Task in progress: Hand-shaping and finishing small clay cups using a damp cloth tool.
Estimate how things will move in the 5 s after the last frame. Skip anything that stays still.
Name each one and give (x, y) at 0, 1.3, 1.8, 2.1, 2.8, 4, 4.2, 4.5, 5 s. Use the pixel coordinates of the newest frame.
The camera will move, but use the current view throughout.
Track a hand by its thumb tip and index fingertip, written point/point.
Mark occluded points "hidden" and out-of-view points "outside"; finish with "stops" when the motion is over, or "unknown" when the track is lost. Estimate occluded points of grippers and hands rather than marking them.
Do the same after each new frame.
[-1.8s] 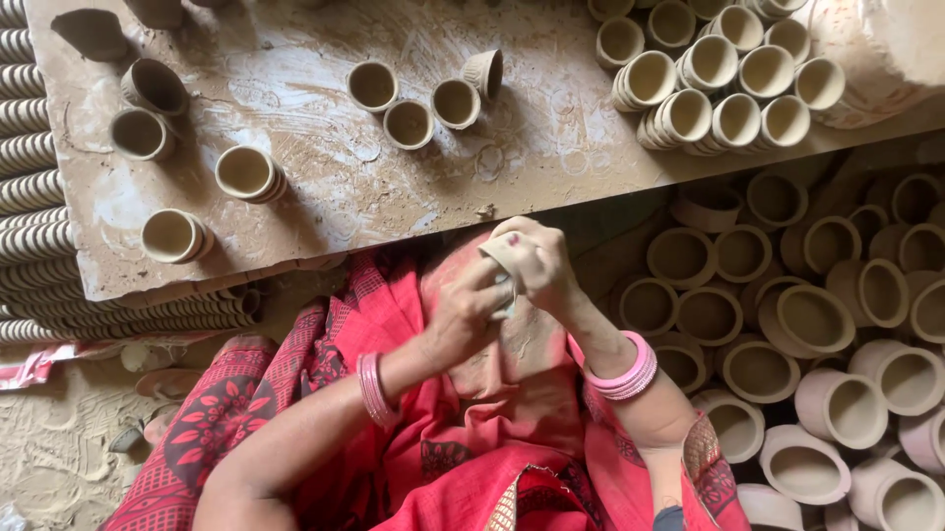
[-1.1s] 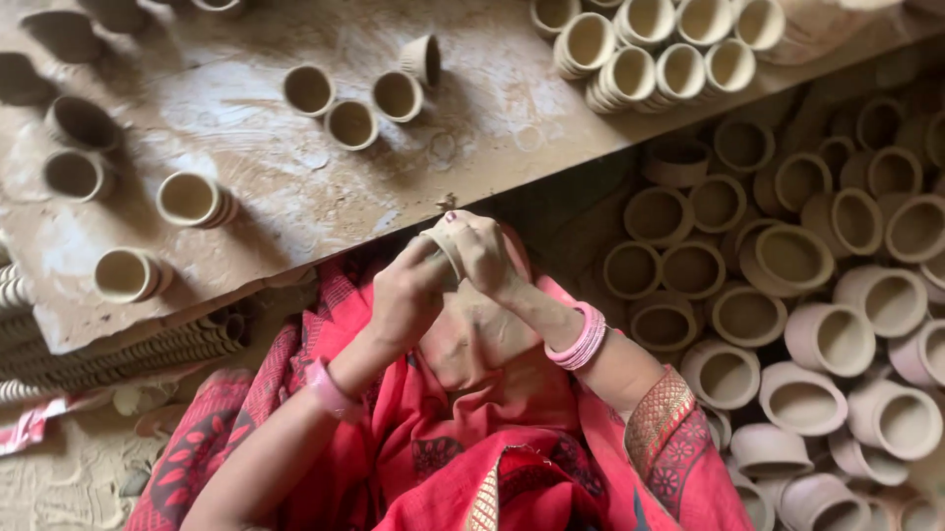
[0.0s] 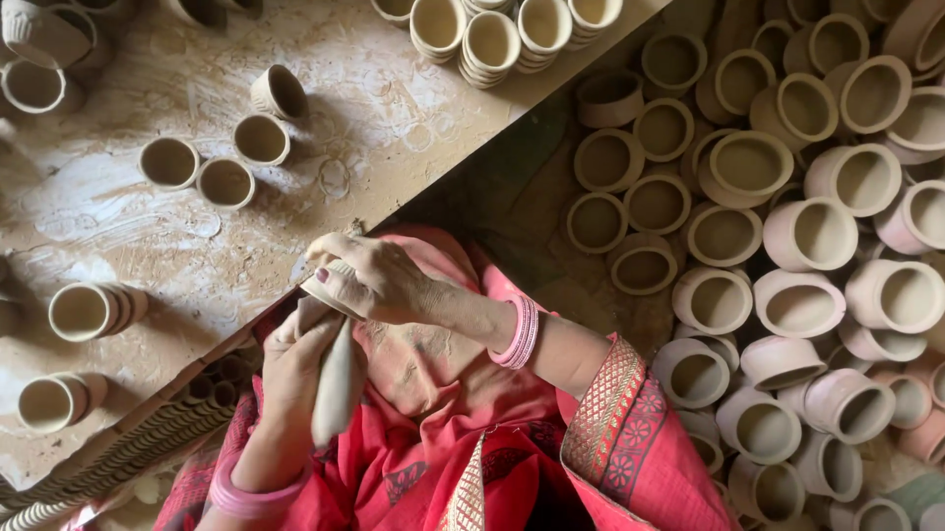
small clay cup: (337, 288) (348, 309) (386, 273) (413, 249) (381, 293) (373, 290) (399, 269) (392, 269) (395, 263)
clay-stained grey-green cloth: (337, 376) hidden (360, 372) (289, 343) (390, 295) (320, 379) (266, 370) (273, 365) (352, 281)
left hand: (342, 328)/(352, 312) (359, 343)/(359, 330) (362, 311)/(380, 285) (278, 286)/(283, 254) (398, 314)/(407, 292) (352, 317)/(366, 303) (269, 302)/(268, 276) (281, 307)/(275, 278) (377, 305)/(383, 273)
right hand: (329, 278)/(320, 261) (331, 297)/(336, 301) (376, 263)/(366, 262) (415, 198)/(384, 240) (368, 264)/(360, 275) (346, 288)/(346, 271) (386, 246)/(370, 262) (377, 234)/(362, 268) (394, 223)/(371, 249)

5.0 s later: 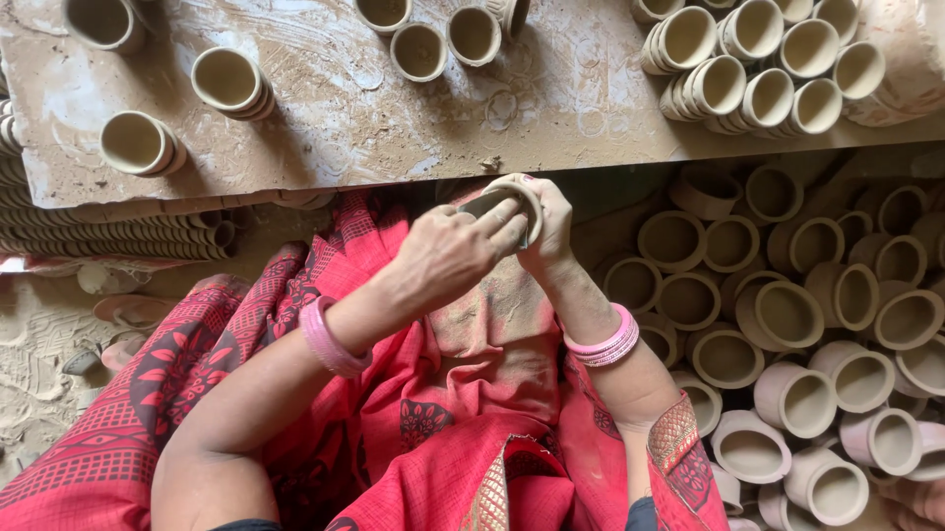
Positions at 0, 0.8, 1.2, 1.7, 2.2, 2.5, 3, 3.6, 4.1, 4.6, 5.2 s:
small clay cup: (512, 214) (533, 193) (535, 198) (545, 196) (515, 212) (540, 207) (515, 216) (486, 227) (503, 223) (520, 218) (528, 186)
clay-stained grey-green cloth: (486, 209) (401, 196) (422, 216) (458, 188) (489, 216) (462, 287) (471, 191) (470, 210) (486, 215) (454, 190) (448, 165)
left hand: (495, 245)/(522, 218) (401, 135)/(425, 98) (452, 163)/(468, 134) (468, 205)/(494, 169) (507, 254)/(525, 216) (484, 254)/(519, 245) (536, 255)/(569, 203) (479, 197)/(479, 153) (498, 232)/(495, 183) (427, 134)/(457, 103) (495, 204)/(514, 153)
right hand: (535, 177)/(498, 189) (566, 162)/(533, 166) (565, 164)/(524, 173) (524, 183)/(520, 174) (537, 177)/(498, 189) (566, 186)/(529, 175) (537, 162)/(501, 158) (478, 203)/(470, 198) (479, 213)/(476, 211) (504, 209)/(497, 195) (546, 158)/(512, 161)

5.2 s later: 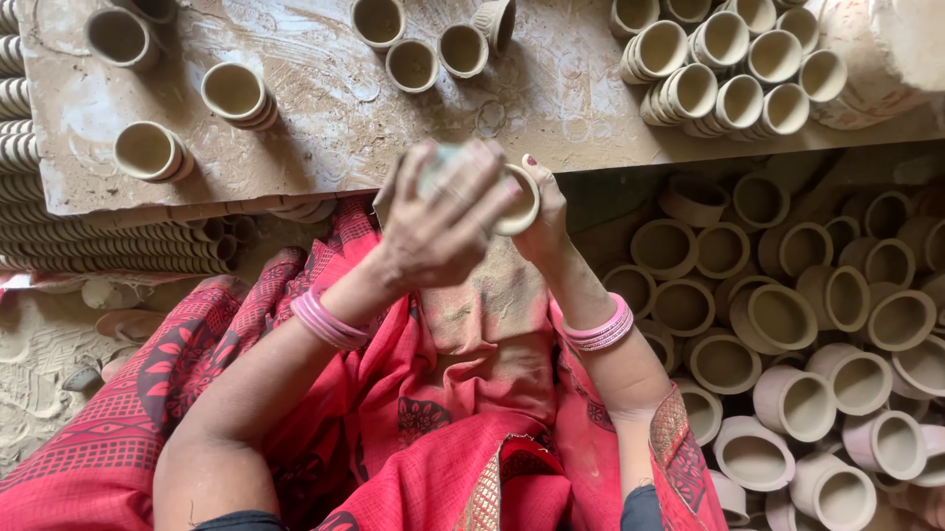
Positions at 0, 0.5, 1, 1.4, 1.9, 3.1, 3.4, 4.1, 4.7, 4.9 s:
small clay cup: (514, 199) (501, 207) (494, 206) (498, 206) (497, 203) (515, 164) (522, 172) (504, 193) (473, 204) (474, 219)
clay-stained grey-green cloth: (436, 177) (500, 237) (409, 167) (477, 229) (475, 231) (393, 154) (401, 155) (396, 211) (447, 226) (461, 258)
left hand: (480, 214)/(495, 165) (510, 245)/(512, 211) (465, 238)/(490, 219) (493, 261)/(508, 238) (477, 252)/(497, 234) (401, 188)/(420, 127) (398, 188)/(424, 129) (486, 244)/(495, 212) (476, 226)/(475, 223) (484, 260)/(485, 234)
right hand: (529, 173)/(499, 177) (529, 174)/(494, 182) (504, 161)/(481, 183) (507, 181)/(482, 180) (514, 161)/(481, 178) (549, 129)/(476, 150) (550, 125)/(486, 164) (520, 148)/(479, 168) (494, 176)/(460, 186) (487, 190)/(463, 184)

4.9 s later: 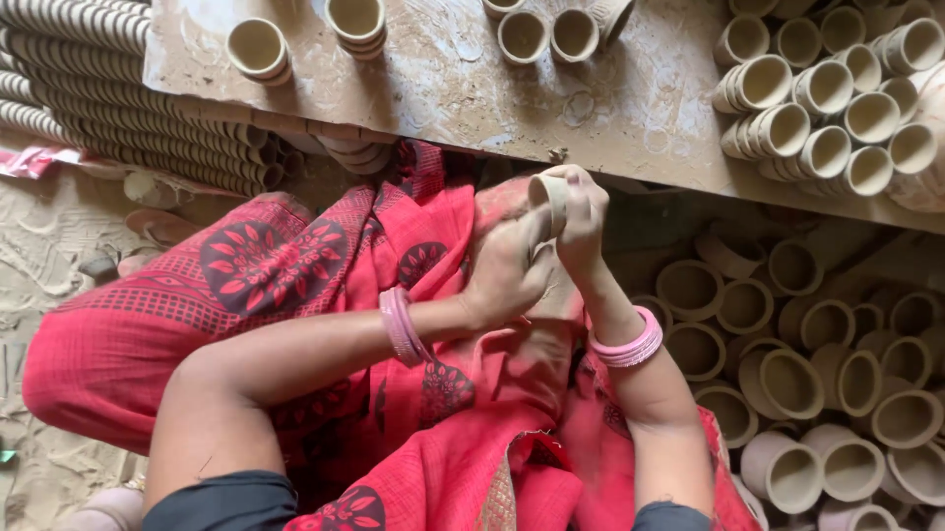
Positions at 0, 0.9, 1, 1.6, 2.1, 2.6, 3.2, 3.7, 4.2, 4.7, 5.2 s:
small clay cup: (549, 205) (548, 214) (549, 197) (550, 196) (563, 195) (616, 177) (600, 204) (639, 198) (594, 173) (607, 184) (614, 200)
clay-stained grey-green cloth: (529, 236) (499, 239) (474, 192) (529, 214) (553, 220) (575, 195) (527, 165) (546, 102) (545, 116) (545, 105) (536, 179)
left hand: (550, 243)/(558, 219) (547, 254)/(553, 240) (540, 241)/(549, 222) (560, 230)/(560, 219) (575, 236)/(573, 233) (616, 207)/(614, 197) (567, 210)/(589, 192) (533, 132)/(566, 82) (535, 146)/(562, 97) (529, 134)/(564, 88) (591, 220)/(619, 187)
right hand: (573, 179)/(546, 171) (575, 175)/(547, 175) (570, 173)/(542, 177) (572, 168)/(540, 174) (584, 164)/(546, 176) (633, 167)/(601, 160) (632, 182)/(590, 186) (667, 185)/(608, 183) (646, 176)/(589, 159) (653, 168)/(595, 160) (651, 178)/(611, 179)

